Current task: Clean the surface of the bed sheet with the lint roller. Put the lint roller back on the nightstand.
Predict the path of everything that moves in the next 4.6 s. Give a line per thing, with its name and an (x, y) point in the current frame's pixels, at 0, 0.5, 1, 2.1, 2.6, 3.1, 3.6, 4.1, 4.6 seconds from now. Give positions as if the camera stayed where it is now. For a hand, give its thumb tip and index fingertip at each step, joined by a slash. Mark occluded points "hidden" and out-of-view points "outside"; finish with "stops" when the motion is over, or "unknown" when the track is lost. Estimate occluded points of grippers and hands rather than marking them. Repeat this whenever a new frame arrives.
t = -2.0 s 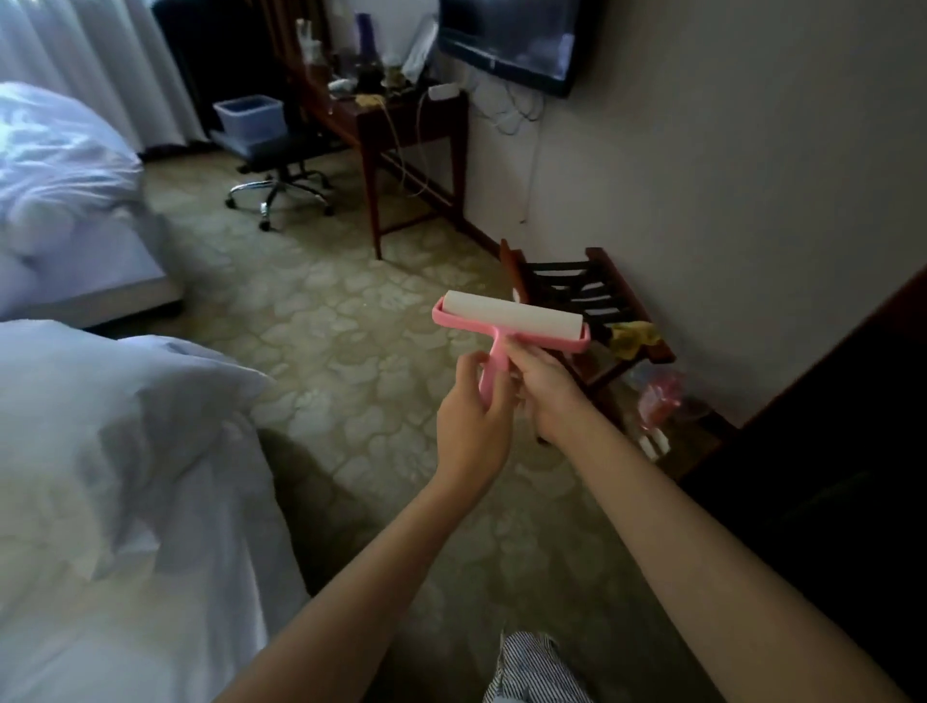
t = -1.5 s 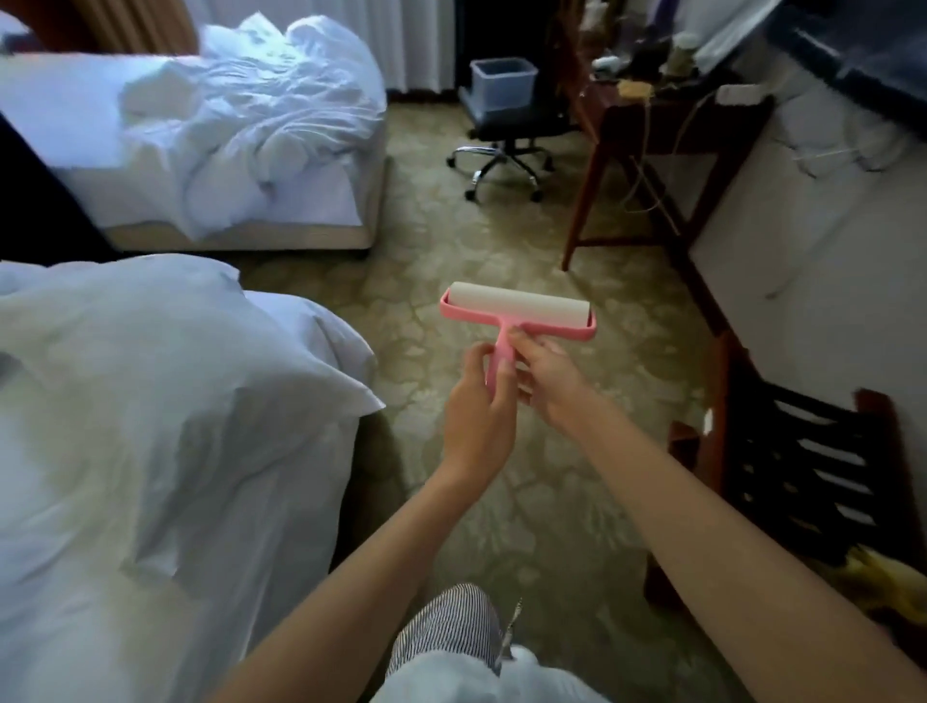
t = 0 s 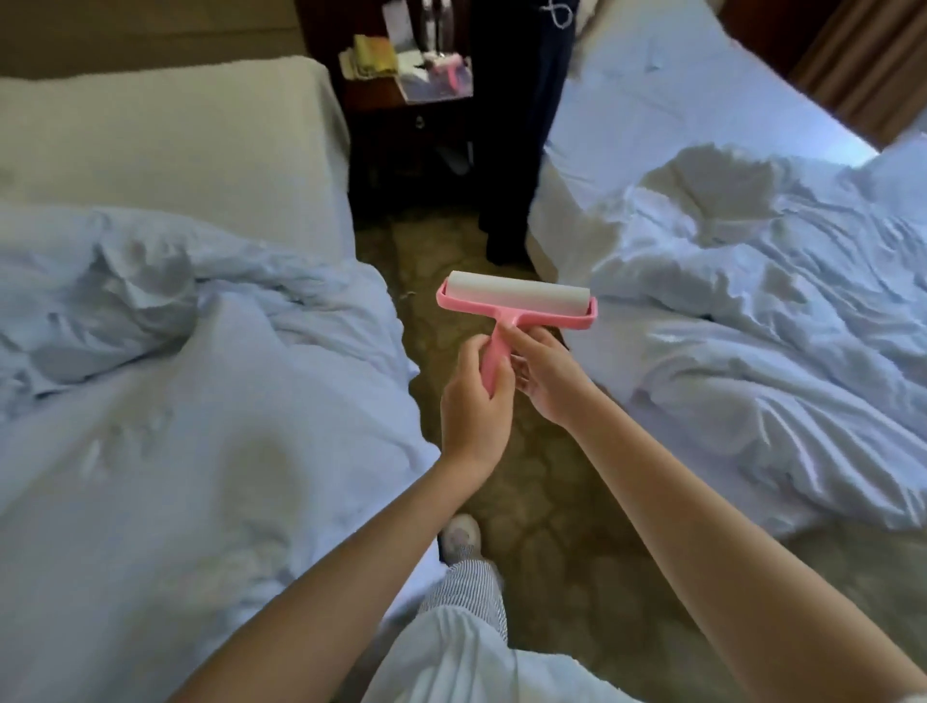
large pink lint roller: (516, 304) (426, 105) (379, 13) (366, 68) (369, 81) (363, 61) (363, 61) hidden hidden
left hand: (511, 351)/(499, 332) (434, 130)/(422, 126) (385, 20)/(378, 25) (371, 83)/(367, 82) (374, 98)/(369, 99) (354, 76)/(346, 80) (249, 1)/(241, 6) (125, 8)/(114, 23) (76, 153)/(76, 185)
right hand: (499, 319)/(493, 317) (419, 116)/(416, 124) (375, 20)/(371, 35) (367, 79)/(364, 78) (372, 92)/(372, 99) (365, 73)/(366, 78) outside (127, 2)/(131, 8) (58, 140)/(71, 148)

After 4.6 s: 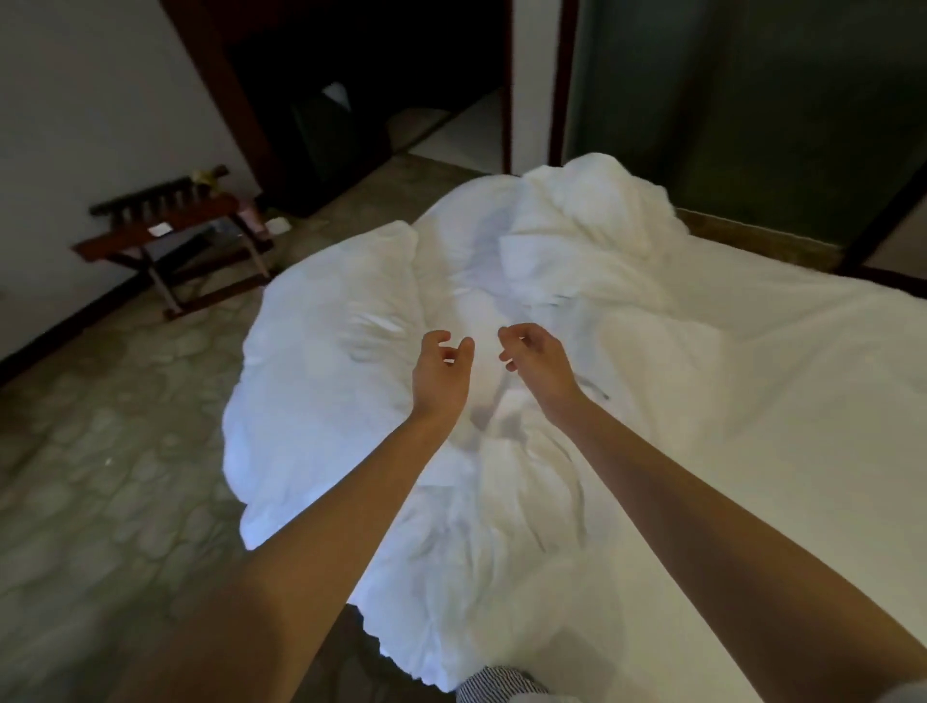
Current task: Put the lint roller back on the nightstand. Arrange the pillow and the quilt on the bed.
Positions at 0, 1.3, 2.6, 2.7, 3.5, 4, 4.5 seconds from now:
white pillow: (326, 370) (326, 351) (438, 311) (509, 350) outside outside outside
left hand: (467, 336)/(450, 332) (304, 320)/(270, 337) (471, 181)/(427, 174) (556, 187)/(495, 176) outside outside outside
right hand: (501, 330)/(500, 340) (344, 314)/(396, 317) (601, 240)/(605, 279) (717, 268)/(710, 317) outside outside outside

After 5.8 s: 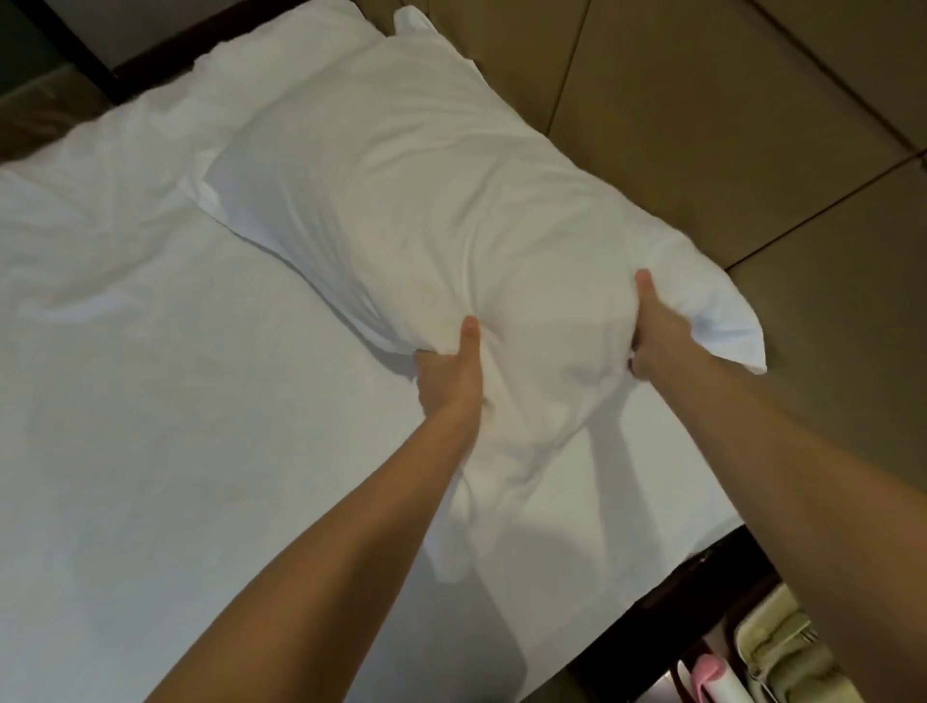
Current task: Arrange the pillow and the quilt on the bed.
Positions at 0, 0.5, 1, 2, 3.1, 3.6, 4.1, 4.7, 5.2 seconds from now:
white pillow: (471, 254) (453, 284) (492, 278) stops
left hand: (467, 320)/(432, 351) (384, 359)/(365, 377) (38, 560)/(81, 548) outside outside outside outside outside outside
right hand: (630, 260)/(641, 312) (495, 362)/(560, 362) (164, 550)/(237, 492) outside outside outside outside outside outside

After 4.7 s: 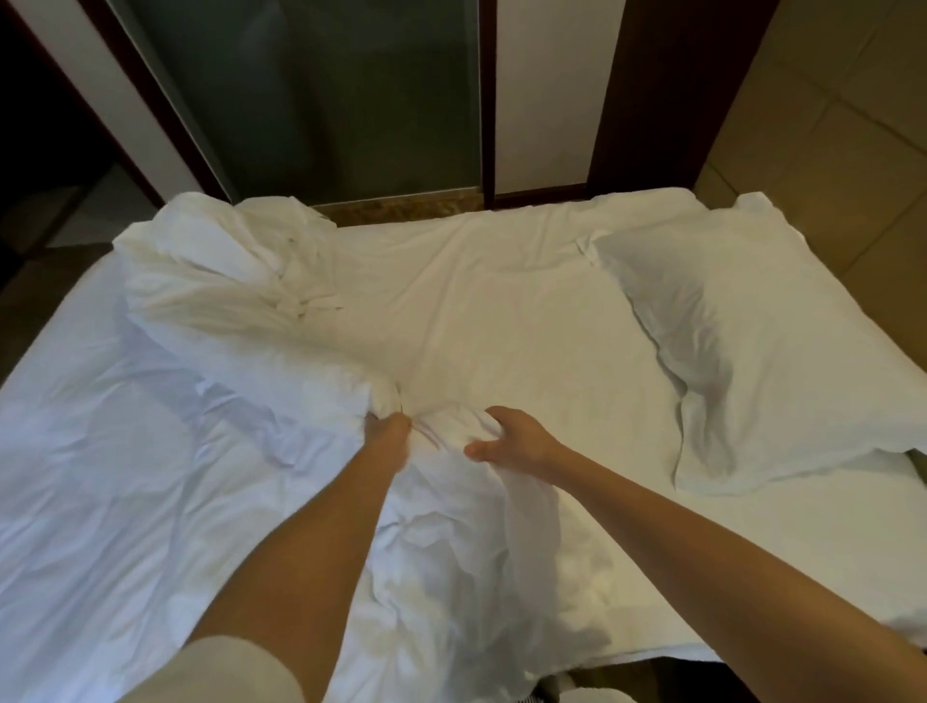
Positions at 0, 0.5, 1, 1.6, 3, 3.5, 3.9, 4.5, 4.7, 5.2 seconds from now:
white quilt: (253, 435) (299, 417) (464, 356) (468, 353) (556, 415) (563, 441) (558, 445) (469, 346) (469, 346) (442, 360)
left hand: (416, 407)/(384, 414) (476, 334)/(469, 342) (851, 323)/(865, 342) (734, 360)/(715, 372) outside/(906, 522) outside/(877, 567) (845, 641)/(847, 621) (714, 371)/(689, 365) (684, 333)/(663, 330) (634, 359)/(622, 339)
right hand: (464, 447)/(475, 435) (576, 358)/(572, 364) outside (805, 512)/(812, 458) outside outside (926, 646)/(914, 616) (755, 393)/(745, 377) (727, 344)/(729, 331) (620, 419)/(612, 420)

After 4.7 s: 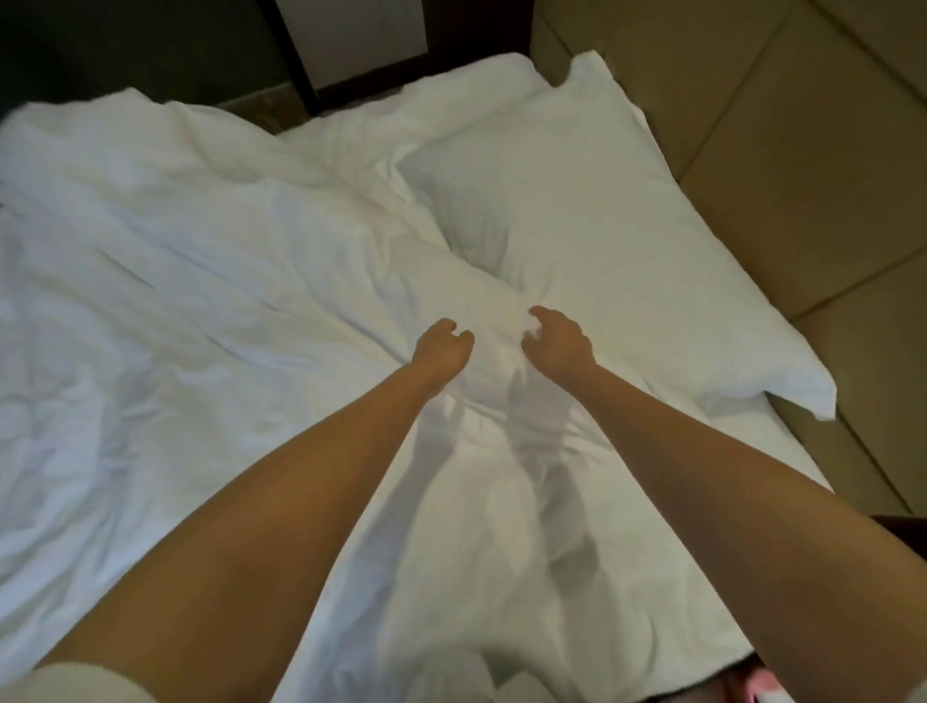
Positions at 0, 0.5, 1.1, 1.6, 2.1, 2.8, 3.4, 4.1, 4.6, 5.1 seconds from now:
white quilt: (232, 362) (192, 408) (169, 442) (62, 449) (97, 473) (15, 497) (65, 498) (40, 502) (77, 504) (129, 460)
left hand: (467, 332)/(452, 321) (429, 364)/(417, 331) (376, 344)/(394, 334) (321, 351)/(316, 332) (181, 297)/(210, 307) (231, 313)/(227, 290) outside/(18, 324) (158, 420)/(131, 393) (206, 356)/(219, 370) unknown
right hand: (526, 334)/(534, 306) (394, 482)/(392, 476) (364, 235)/(347, 301) (216, 523)/(224, 491) (270, 336)/(286, 374) (122, 430)/(140, 412) (229, 192)/(215, 270) (111, 508)/(104, 499) (224, 252)/(242, 291) (227, 358)/(242, 346)

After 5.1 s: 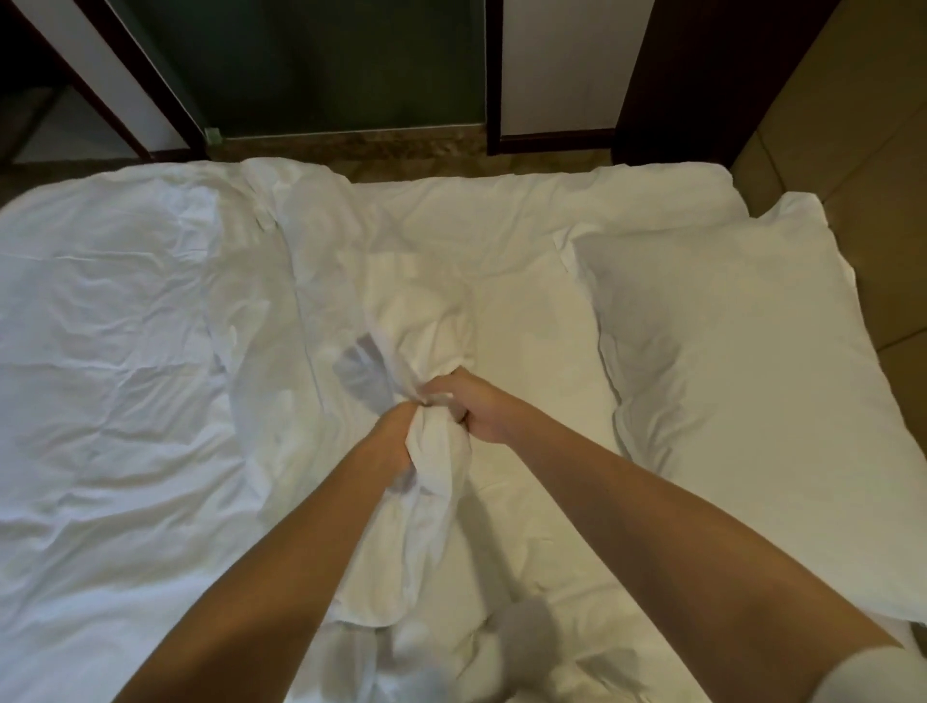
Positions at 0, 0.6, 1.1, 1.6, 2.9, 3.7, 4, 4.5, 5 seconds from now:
white quilt: (275, 420) (518, 202) (435, 337) (489, 387) (546, 699) (585, 613) (575, 583) (597, 607) (563, 517)
right hand: (415, 391)/(421, 379) (667, 139)/(697, 123) (610, 427)/(608, 432) (800, 372)/(773, 392) outside outside outside outside (809, 628)/(862, 612)

